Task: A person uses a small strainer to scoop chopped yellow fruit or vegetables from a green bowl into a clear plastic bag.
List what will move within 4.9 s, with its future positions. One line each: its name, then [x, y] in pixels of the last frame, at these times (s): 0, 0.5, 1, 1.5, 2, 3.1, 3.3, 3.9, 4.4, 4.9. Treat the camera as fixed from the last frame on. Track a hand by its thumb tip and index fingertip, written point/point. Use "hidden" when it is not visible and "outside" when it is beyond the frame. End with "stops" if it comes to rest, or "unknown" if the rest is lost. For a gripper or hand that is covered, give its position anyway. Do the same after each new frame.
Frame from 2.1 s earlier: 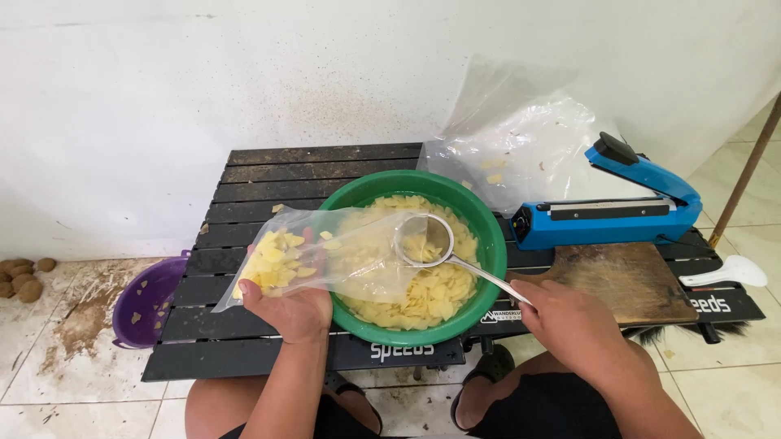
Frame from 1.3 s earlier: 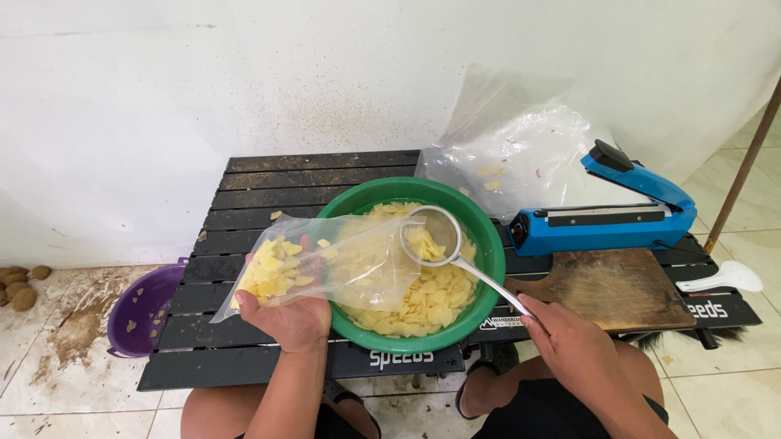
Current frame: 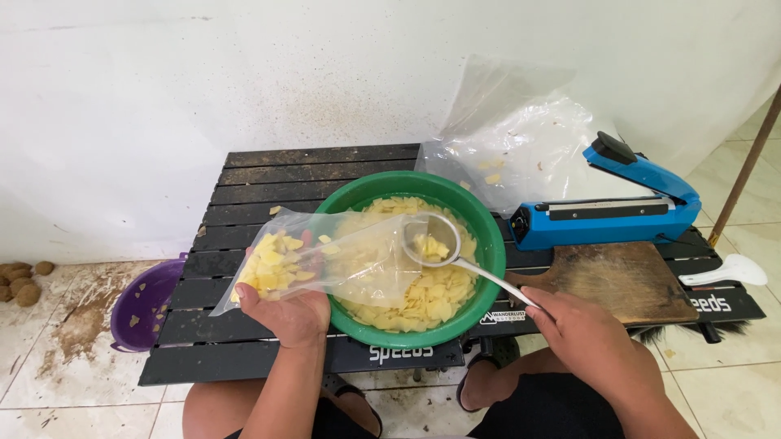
small metal strainer: [443, 246] [443, 243] [442, 247] [435, 252] [441, 258] [436, 260] [431, 266] [429, 261] [440, 252] [438, 258]
right hand: [529, 311]/[520, 288] [522, 308]/[517, 280] [523, 308]/[517, 282] [524, 311]/[516, 287] [535, 316]/[527, 295] [529, 322]/[520, 299] [526, 325]/[515, 302] [519, 324]/[512, 300] [530, 322]/[519, 292] [529, 323]/[519, 297]

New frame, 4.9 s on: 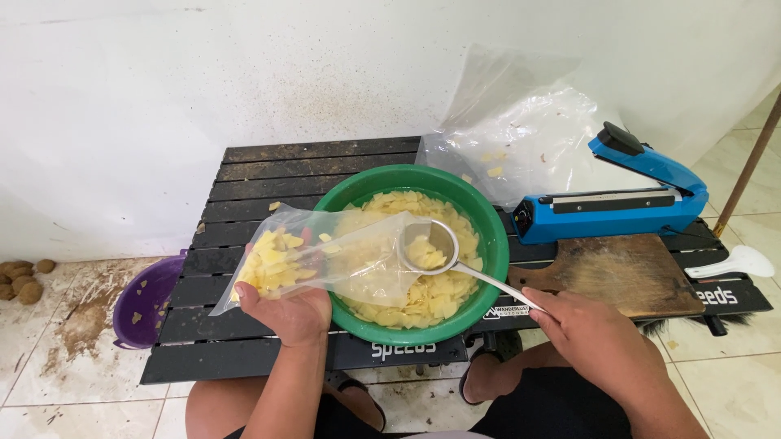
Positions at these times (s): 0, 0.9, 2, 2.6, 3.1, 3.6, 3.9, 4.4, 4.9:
small metal strainer: [441, 252] [439, 257] [450, 230] [455, 232] [458, 221] [455, 232] [456, 236] [456, 238] [457, 229]
right hand: [534, 318]/[523, 291] [536, 320]/[523, 291] [536, 312]/[528, 281] [543, 313]/[535, 286] [546, 315]/[540, 287] stops

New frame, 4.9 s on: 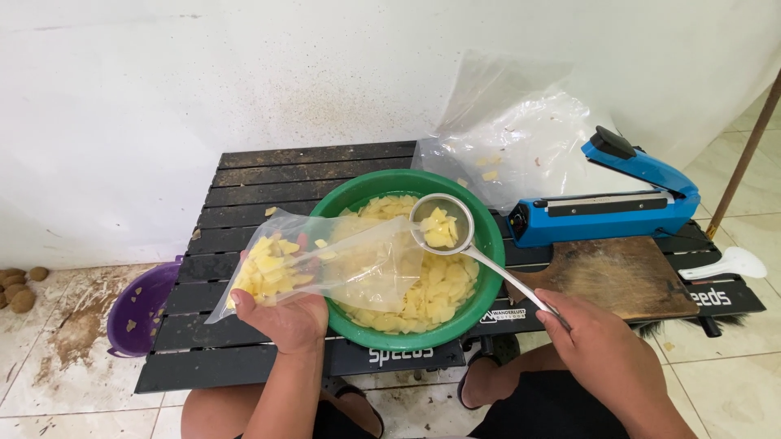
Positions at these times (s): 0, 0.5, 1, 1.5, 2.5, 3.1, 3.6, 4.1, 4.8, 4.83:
small metal strainer: [453, 233] [436, 237] [425, 230] [437, 221] [464, 226] [458, 233] [459, 235] [460, 229] [450, 238] [451, 239]
clear plastic bag with yellow slices: [315, 261] [311, 284] [322, 256] [314, 249] [317, 260] stops
left hand: [234, 293]/[247, 250] [224, 320]/[249, 273] [246, 281]/[266, 240] [232, 279]/[249, 239] [235, 301]/[246, 255] [240, 298]/[242, 254] stops
right hand: [540, 316]/[536, 294] [538, 300]/[530, 279] [527, 293]/[515, 273] [542, 282]/[532, 265] [561, 296]/[554, 275] [553, 304]/[546, 282] [554, 304]/[548, 282] [555, 301]/[550, 281] [543, 308]/[538, 289] [544, 307]/[539, 285]

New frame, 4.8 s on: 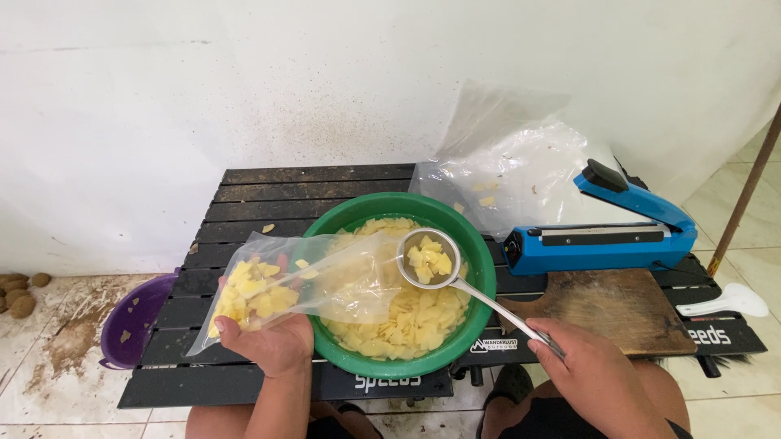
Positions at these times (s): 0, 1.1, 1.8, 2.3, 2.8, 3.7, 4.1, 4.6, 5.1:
small metal strainer: [441, 266] [436, 273] [436, 273] [426, 272] [421, 265] [433, 246] [436, 244] [439, 239] [438, 236]

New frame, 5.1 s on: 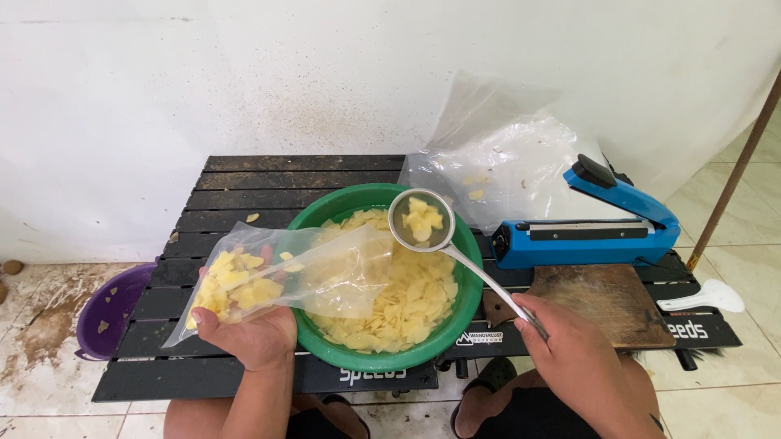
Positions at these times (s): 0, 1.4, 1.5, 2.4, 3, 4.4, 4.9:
small metal strainer: [432, 229] [432, 234] [439, 212] [435, 243] [390, 281] [323, 254] [334, 252]
clear plastic bag with yellow slices: [282, 274] [281, 276] [282, 275] [281, 275] [280, 271] [285, 257] [288, 255]
left hand: [196, 312]/[207, 268] [197, 312]/[209, 267] [196, 312]/[208, 267] [195, 316]/[206, 269] [205, 313]/[205, 261] [222, 289]/[242, 250] [228, 284]/[248, 249]
right hand: [519, 323]/[516, 297] [519, 326]/[518, 299] [521, 319]/[521, 293] [525, 328]/[517, 313] [525, 339]/[507, 319] [435, 327]/[405, 294] [435, 321]/[410, 289]

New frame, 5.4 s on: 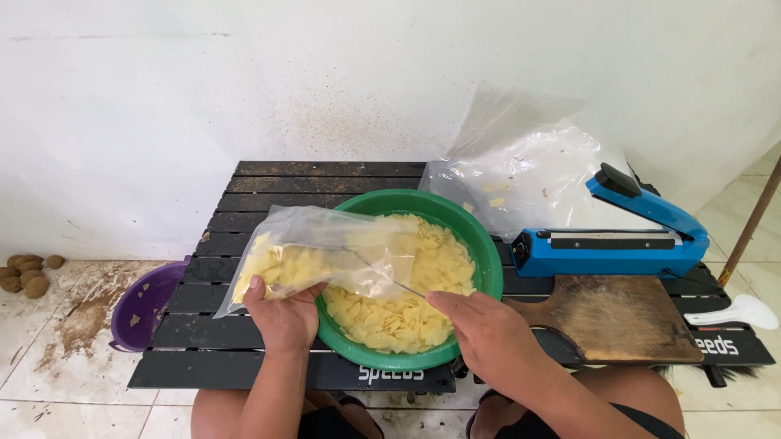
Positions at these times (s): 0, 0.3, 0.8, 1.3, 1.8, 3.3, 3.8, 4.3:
small metal strainer: [351, 251] [353, 253] [389, 238] [458, 226] [404, 259] [410, 305] [430, 251] [441, 254]
left hand: [258, 277]/[281, 246] [259, 274]/[284, 245] [237, 282]/[267, 238] [233, 287]/[264, 238] [226, 286]/[256, 244] [232, 289]/[261, 240] [232, 287]/[263, 238] [234, 287]/[258, 243]
right hand: [454, 323]/[430, 293] [454, 324]/[430, 295] [513, 326]/[495, 299] [547, 301]/[543, 278] [478, 294]/[463, 282] [540, 368]/[509, 334] [515, 315]/[508, 293] [536, 315]/[528, 300]

